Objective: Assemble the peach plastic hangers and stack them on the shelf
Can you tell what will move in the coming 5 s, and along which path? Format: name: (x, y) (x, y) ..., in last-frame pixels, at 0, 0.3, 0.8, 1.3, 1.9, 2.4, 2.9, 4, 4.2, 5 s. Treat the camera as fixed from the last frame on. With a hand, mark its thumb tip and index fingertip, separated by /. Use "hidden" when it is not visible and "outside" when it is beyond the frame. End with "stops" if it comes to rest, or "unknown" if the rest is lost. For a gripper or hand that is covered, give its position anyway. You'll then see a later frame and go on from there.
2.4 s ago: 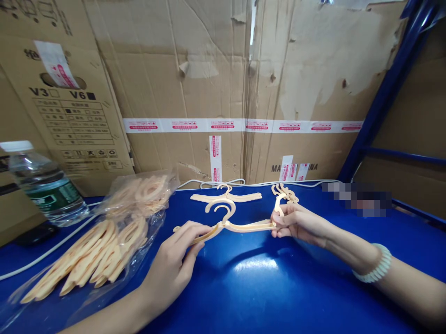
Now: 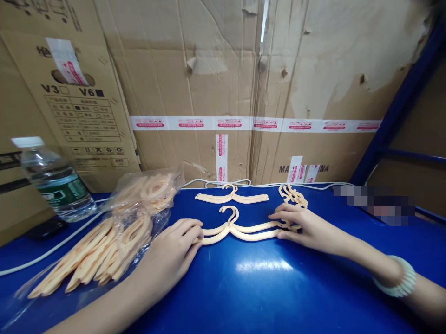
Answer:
peach plastic hanger: (232, 197) (232, 197) (232, 197) (232, 197) (232, 197) (232, 197) (232, 197) (231, 193) (237, 179) (230, 222)
left hand: (199, 238)/(203, 243) (196, 235)/(206, 236) (197, 238)/(209, 229) (198, 241)/(211, 228) (208, 252)/(208, 267) (213, 255)/(215, 264) (211, 254)/(222, 258) (210, 255)/(225, 254) (207, 251)/(223, 246) (207, 244)/(220, 236)
right hand: (277, 234)/(267, 221) (280, 232)/(276, 229) (281, 225)/(275, 223) (281, 229)/(269, 221) (279, 262)/(278, 267) (270, 264)/(277, 265) (268, 254)/(270, 268) (261, 200)/(260, 201) (267, 193)/(268, 194) (289, 196)/(284, 195)

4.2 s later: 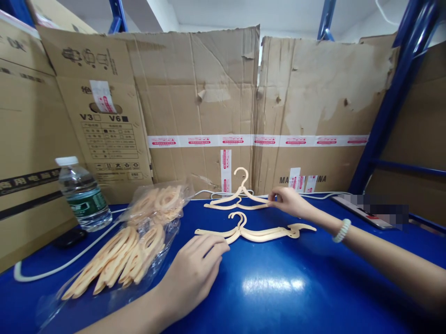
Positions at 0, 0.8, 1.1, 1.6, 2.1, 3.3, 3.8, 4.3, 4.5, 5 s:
peach plastic hanger: (242, 190) (237, 229) (239, 229) (235, 228) (233, 228) (237, 234) (233, 224) (235, 224) (241, 239) (241, 237)
peach hanger end hook: hidden hidden (288, 200) (285, 198) (288, 195) (289, 210) (292, 207) (295, 212) (299, 229) (297, 233)
left hand: (218, 255)/(232, 251) (218, 249)/(229, 242) (218, 250)/(230, 243) (216, 248)/(230, 239) (214, 245)/(225, 238) (215, 248)/(227, 240) (216, 247)/(226, 236) (217, 245)/(223, 241) (215, 250)/(221, 251) (210, 248)/(217, 249)
right hand: (270, 203)/(271, 204) (291, 206)/(285, 204) (287, 210)/(284, 213) (302, 189)/(298, 190) (281, 212)/(282, 208) (279, 224)/(288, 229) (281, 217)/(286, 223) (302, 209)/(298, 209) (306, 231)/(307, 231) (303, 233)/(301, 232)

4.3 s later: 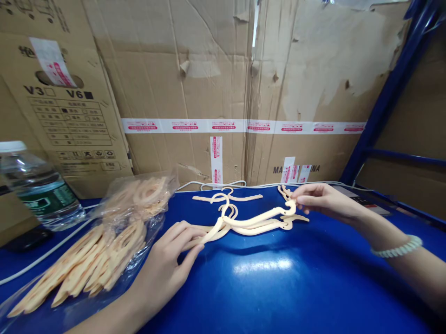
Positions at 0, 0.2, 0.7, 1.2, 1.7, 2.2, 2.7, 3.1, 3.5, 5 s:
peach plastic hanger: (223, 219) (230, 235) stops
peach hanger end hook: (291, 205) (294, 224) (290, 226) (293, 229) stops
left hand: (203, 243)/(210, 238) (201, 247)/(208, 248) (196, 246)/(204, 246) (202, 253)/(214, 244) (202, 254)/(216, 248) (205, 259)/(219, 259) (208, 262)/(220, 264) (209, 264)/(220, 267) (208, 263)/(222, 264) (193, 241)/(203, 215)
right hand: (296, 201)/(292, 200) (299, 224)/(300, 223) (295, 225)/(293, 223) (350, 187)/(342, 187) (341, 175)/(335, 170) (259, 201)/(251, 199) (255, 204)/(247, 198) (257, 203)/(249, 201) (257, 201)/(252, 202) (268, 215)/(277, 215)

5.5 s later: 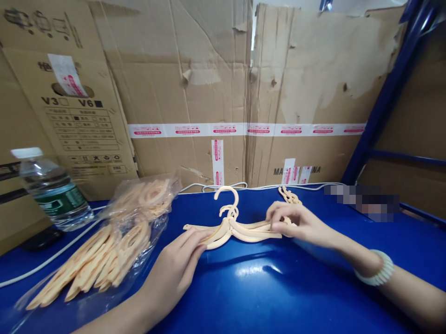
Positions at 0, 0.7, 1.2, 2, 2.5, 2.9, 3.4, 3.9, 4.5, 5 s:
peach plastic hanger: (227, 222) (229, 224) (226, 223) (222, 221) (212, 220) (224, 226) (225, 229) (221, 216) (227, 234) (232, 242)
peach hanger end hook: hidden (294, 197) (297, 183) (285, 188) (290, 203) (284, 211) (285, 210) (291, 206) (299, 228) (301, 238)
left hand: (204, 243)/(219, 234) (206, 247)/(217, 238) (206, 245)/(217, 237) (204, 241)/(213, 232) (197, 233)/(204, 231) (199, 239)/(208, 237) (200, 244)/(210, 239) (203, 244)/(208, 235) (197, 248)/(202, 253) (201, 254)/(205, 259)
right hand: (273, 224)/(276, 229) (295, 203)/(291, 201) (304, 179)/(300, 181) (280, 200)/(281, 196) (280, 206)/(283, 212) (273, 218)/(278, 224) (273, 216)/(278, 220) (273, 210)/(275, 213) (303, 222)/(308, 223) (303, 224)/(304, 226)

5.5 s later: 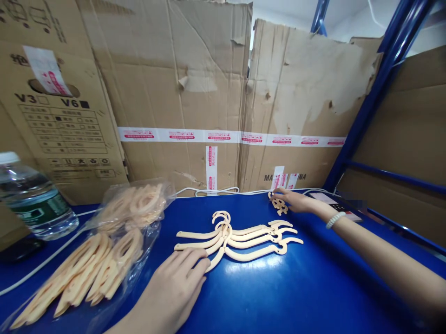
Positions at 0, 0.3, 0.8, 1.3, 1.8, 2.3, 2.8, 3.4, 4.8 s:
peach plastic hanger: (224, 234) (224, 234) (224, 234) (226, 222) (227, 212) stops
peach plastic hanger: (224, 228) (224, 228) (224, 228) (226, 218) (226, 209) stops
peach plastic hanger: (225, 239) (225, 239) (225, 239) (228, 227) (229, 216) stops
peach plastic hanger: (224, 250) (224, 250) (224, 250) (229, 232) (230, 224) (230, 224) (230, 224) (229, 222) (252, 225)
peach hanger end hook: (278, 225) (278, 225) (278, 225) (277, 213) (275, 210) stops
peach hanger end hook: (282, 232) (282, 232) (282, 232) (281, 220) (279, 216) (276, 212) stops
peach hanger end hook: (286, 244) (286, 244) (286, 244) (284, 226) (278, 221) (278, 221) (278, 221) (281, 218) hidden
peach hanger end hook: hidden hidden hidden hidden hidden (270, 199) (249, 199) (188, 244) (175, 235)
left hand: (199, 271)/(213, 268) (199, 271)/(214, 266) (206, 278)/(212, 247) (219, 243)/(217, 222) (221, 249)/(224, 215) (225, 299)/(242, 280) (225, 276)/(228, 266) (206, 245)/(206, 256) (193, 233)/(190, 242)
right hand: (291, 208)/(271, 202) (281, 207)/(269, 203) (269, 210)/(262, 199) (248, 237)/(248, 214) (267, 200)/(260, 193) (269, 198)/(264, 202) (261, 197)/(261, 195) (249, 233)/(243, 232) (263, 228)/(259, 228)

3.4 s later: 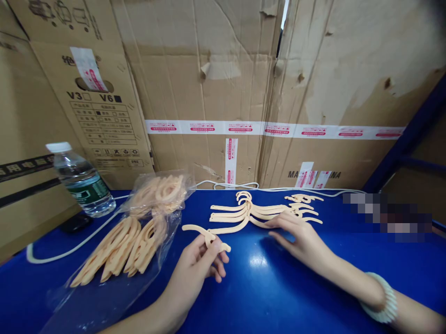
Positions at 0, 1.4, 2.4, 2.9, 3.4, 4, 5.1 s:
peach plastic hanger: (249, 218) (275, 224) (269, 236) (264, 213) (260, 225) (256, 233) (254, 222)
peach hanger end hook: (307, 220) hidden hidden hidden (357, 251) (334, 242) (318, 234)
peach hanger end hook: (206, 236) (195, 225) (189, 225) (185, 228) (198, 242) (195, 238) (196, 236)
left hand: (225, 240)/(224, 251) (213, 226)/(209, 234) (213, 233)/(200, 238) (210, 226)/(202, 229) (229, 296)/(256, 276) (230, 290)/(243, 257) (231, 293)/(246, 267)
right hand: (271, 232)/(263, 230) (287, 229)/(282, 229) (288, 234)/(280, 237) (282, 234)/(279, 234) (285, 239)/(284, 245) (288, 244)/(282, 249) (307, 198)/(301, 198)

